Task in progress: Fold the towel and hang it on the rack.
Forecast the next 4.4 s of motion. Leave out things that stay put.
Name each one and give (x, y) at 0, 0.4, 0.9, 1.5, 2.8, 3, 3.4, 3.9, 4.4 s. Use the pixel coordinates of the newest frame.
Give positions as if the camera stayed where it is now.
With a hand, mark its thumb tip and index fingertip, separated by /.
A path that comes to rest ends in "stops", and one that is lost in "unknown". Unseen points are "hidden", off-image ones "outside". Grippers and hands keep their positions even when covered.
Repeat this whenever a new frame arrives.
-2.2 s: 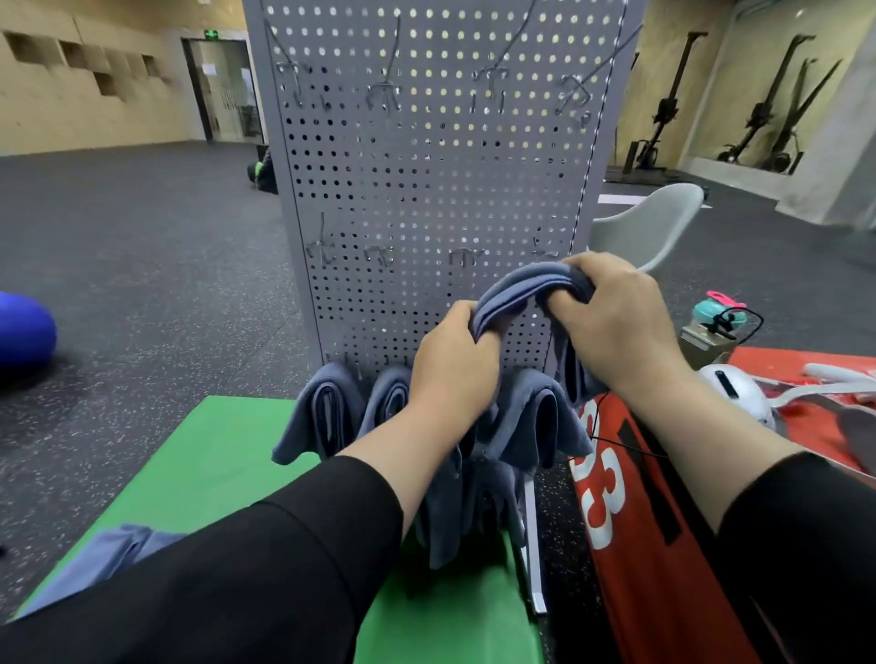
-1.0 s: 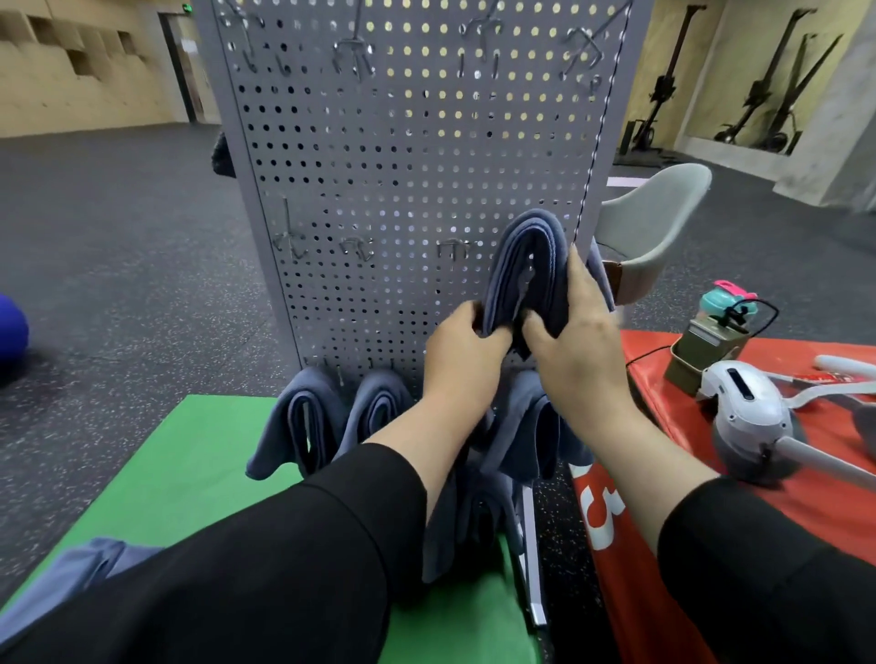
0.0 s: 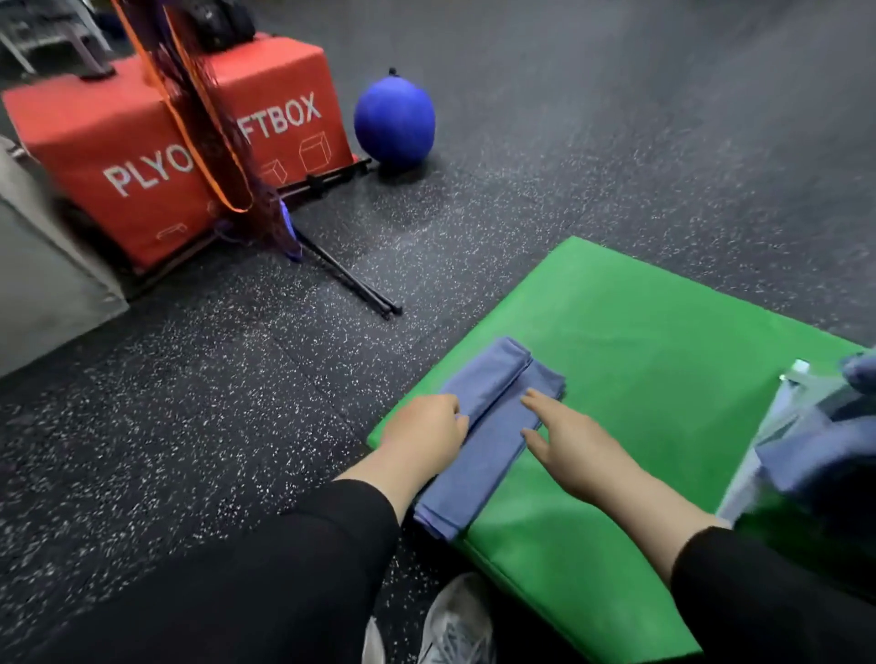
blue-gray towel: (476, 386) (476, 386) (467, 400) (509, 394) outside outside outside outside outside
left hand: (457, 418)/(450, 421) (450, 407)/(440, 399) (441, 407)/(436, 407) (502, 375)/(509, 364) unknown
right hand: (523, 428)/(521, 391) (507, 441)/(500, 406) (490, 434)/(477, 402) (543, 407)/(537, 353) unknown

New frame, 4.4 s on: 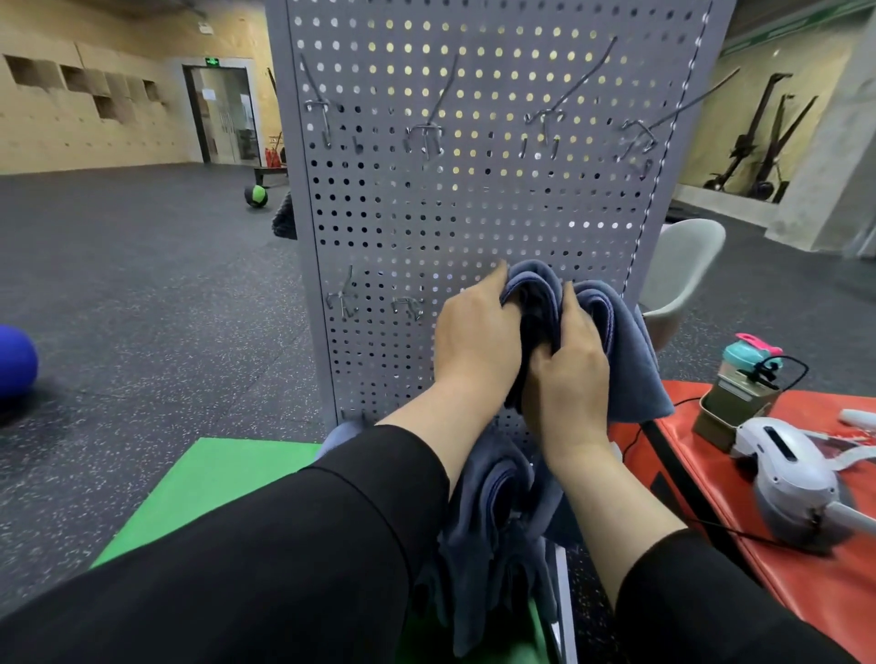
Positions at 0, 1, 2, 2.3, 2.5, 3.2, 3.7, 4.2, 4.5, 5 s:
blue-gray towel: (534, 294) (548, 343) stops
blue-gray towel: outside outside outside outside outside (245, 548) (385, 422) (429, 271) (429, 296) (307, 488)
left hand: (501, 296)/(501, 260) (280, 436)/(300, 428) outside outside outside (189, 623)/(177, 539) (295, 489)/(321, 425) (342, 320)/(355, 286) (368, 338)/(382, 303) (260, 444)/(270, 415)
right hand: (546, 338)/(559, 286) (327, 470)/(313, 445) outside outside outside/(60, 634) (195, 582)/(225, 575) (384, 455)/(374, 447) (454, 286)/(445, 252) (443, 314)/(444, 274) (302, 445)/(297, 397)

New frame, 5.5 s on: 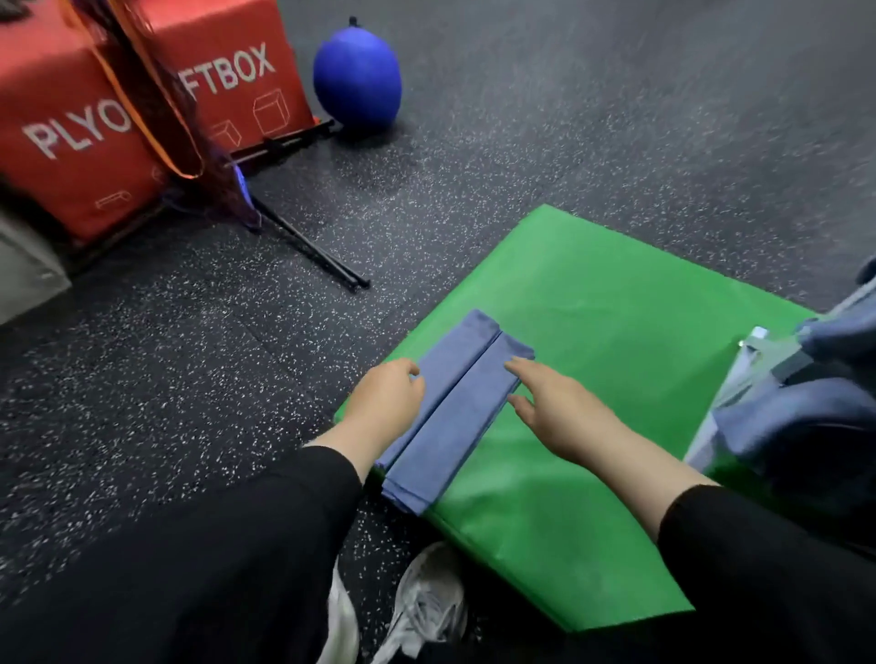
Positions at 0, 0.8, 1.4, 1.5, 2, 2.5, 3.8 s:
blue-gray towel: (458, 422) (479, 399) (526, 397) (536, 387) (836, 373) hidden hidden
left hand: (411, 379)/(415, 372) (460, 415)/(442, 419) (538, 373)/(529, 363) (559, 358)/(541, 346) (791, 405)/(748, 292) outside outside
right hand: (510, 395)/(505, 360) (502, 441)/(480, 411) (570, 394)/(554, 352) (589, 384)/(580, 353) (854, 371)/outside unknown

